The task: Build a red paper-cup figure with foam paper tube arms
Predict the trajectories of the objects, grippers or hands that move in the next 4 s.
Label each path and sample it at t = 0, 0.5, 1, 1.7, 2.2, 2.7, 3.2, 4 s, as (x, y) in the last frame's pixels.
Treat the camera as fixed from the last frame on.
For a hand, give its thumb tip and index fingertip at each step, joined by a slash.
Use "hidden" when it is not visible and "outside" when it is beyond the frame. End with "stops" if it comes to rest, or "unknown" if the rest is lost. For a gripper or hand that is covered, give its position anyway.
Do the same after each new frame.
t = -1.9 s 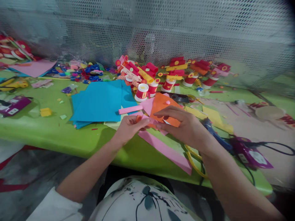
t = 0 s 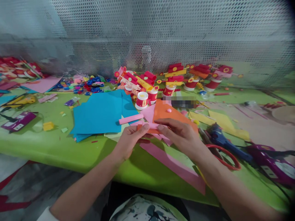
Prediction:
joined orange and pink foam tubes: (152, 128) (151, 129) (151, 130) (151, 128) (151, 127) (148, 123) (154, 123) (150, 124)
left hand: (150, 123)/(154, 131) (148, 123)/(152, 130) (147, 122)/(152, 128) (144, 119)/(151, 125) (143, 119)/(150, 127) (134, 113)/(148, 121) (146, 123)/(154, 126) (149, 126)/(149, 126)
right hand: (158, 126)/(154, 124) (157, 127)/(151, 125) (156, 127)/(150, 127) (155, 131)/(153, 119) (156, 129)/(153, 124) (158, 129)/(159, 113) (163, 124)/(161, 119) (158, 131)/(157, 122)

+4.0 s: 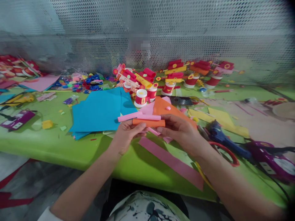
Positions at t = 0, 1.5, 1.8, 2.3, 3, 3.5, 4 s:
joined orange and pink foam tubes: (149, 121) (139, 115) (139, 116) (141, 115) (143, 115) (142, 115) (150, 122)
short pink foam tube: (154, 131) (154, 131) (154, 131) (150, 130) (150, 131) (149, 131) (153, 140)
left hand: (147, 123)/(147, 124) (137, 117)/(136, 117) (138, 118)/(137, 117) (142, 120)/(142, 117) (148, 125)/(145, 116) (143, 120)/(143, 119) (139, 116)/(145, 121)
right hand: (156, 128)/(156, 120) (157, 129)/(157, 129) (156, 131)/(159, 132) (151, 131)/(152, 134) (153, 134)/(149, 136) (152, 135)/(151, 135) (163, 135)/(159, 132)

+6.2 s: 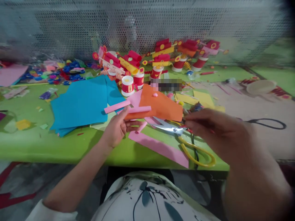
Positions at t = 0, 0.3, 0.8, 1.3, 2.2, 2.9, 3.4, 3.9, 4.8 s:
joined orange and pink foam tubes: (140, 112) (138, 112) (137, 111) (137, 112) (135, 107) (136, 110) (135, 107) (139, 107) (140, 109)
blue hot glue gun: (198, 108) (198, 108) (198, 108) (198, 108) (204, 116) (200, 119) (191, 126) (176, 126) (172, 127)
left hand: (130, 105)/(138, 109) (128, 104)/(135, 106) (129, 108)/(137, 109) (131, 110)/(136, 112) (123, 105)/(133, 107) (139, 122)/(138, 110) (135, 113)/(140, 112) (140, 117)/(143, 110) (141, 120)/(143, 108)
right hand: (184, 123)/(183, 120) (163, 136)/(160, 138) (146, 128)/(141, 126) (217, 130)/(211, 129) (208, 121)/(207, 118) unknown

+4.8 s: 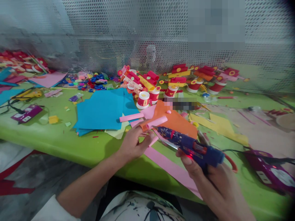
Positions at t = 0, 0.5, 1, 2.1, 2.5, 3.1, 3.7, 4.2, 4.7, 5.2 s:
blue hot glue gun: (191, 146) (197, 147) (196, 148) (205, 145) (210, 149) (200, 145) (204, 144) (202, 143) (199, 144) (198, 148)
left hand: (155, 134)/(157, 123) (155, 135)/(158, 127) (156, 134)/(161, 127) (152, 132)/(157, 130) (152, 132)/(156, 130) (150, 130)/(153, 131) (152, 130)/(156, 128) (152, 130)/(157, 125) (152, 131)/(158, 126) (153, 131)/(156, 135)
right hand: (182, 153)/(179, 157) (186, 155)/(183, 158) (185, 156)/(182, 157) (192, 153)/(199, 166) (190, 153)/(197, 168) (188, 150)/(189, 155) (190, 148)/(196, 164) (188, 149)/(194, 162) (187, 151)/(190, 161) (185, 154)/(191, 167)

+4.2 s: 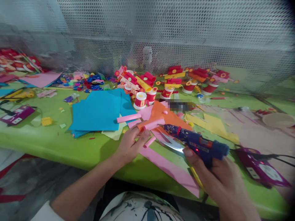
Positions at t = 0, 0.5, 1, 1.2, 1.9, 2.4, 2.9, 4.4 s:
blue hot glue gun: (197, 142) (194, 144) (193, 147) (193, 147) (197, 145) (201, 145) (195, 148) (195, 150)
left hand: (149, 131)/(154, 125) (150, 131)/(155, 127) (151, 132)/(154, 135) (151, 132)/(154, 135) (151, 132)/(154, 134) (150, 132)/(153, 135) (153, 135)/(155, 131) (153, 134)/(155, 131)
right hand: (185, 148)/(190, 161) (183, 150)/(186, 160) (182, 153)/(187, 166) (181, 153)/(190, 169) (185, 151)/(188, 160) (188, 151)/(189, 157) (184, 154)/(190, 168) (183, 155)/(188, 169)

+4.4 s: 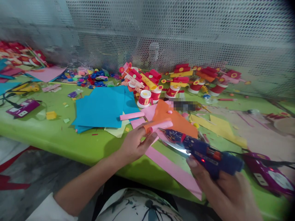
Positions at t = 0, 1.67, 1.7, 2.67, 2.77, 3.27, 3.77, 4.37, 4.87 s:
joined orange and pink foam tubes: (159, 126) (153, 123) (153, 123) (155, 124) (155, 124) (148, 119) (149, 119) (156, 130) (153, 130)
short pink foam tube: (155, 139) (155, 139) (155, 139) (155, 139) (155, 139) (155, 139) (166, 137) (173, 130) (162, 128)
blue hot glue gun: (205, 153) (253, 152) (253, 153) (212, 139) (210, 139) (211, 141) stops
left hand: (157, 134)/(159, 131) (151, 129)/(152, 129) (151, 129)/(152, 130) (153, 131)/(156, 127) (153, 130)/(155, 129) (151, 127)/(149, 123) (151, 128)/(150, 123) (157, 135)/(157, 135) (157, 133)/(157, 135)
right hand: (189, 156)/(193, 172) (239, 164)/(241, 148) (240, 163)/(241, 149) unknown

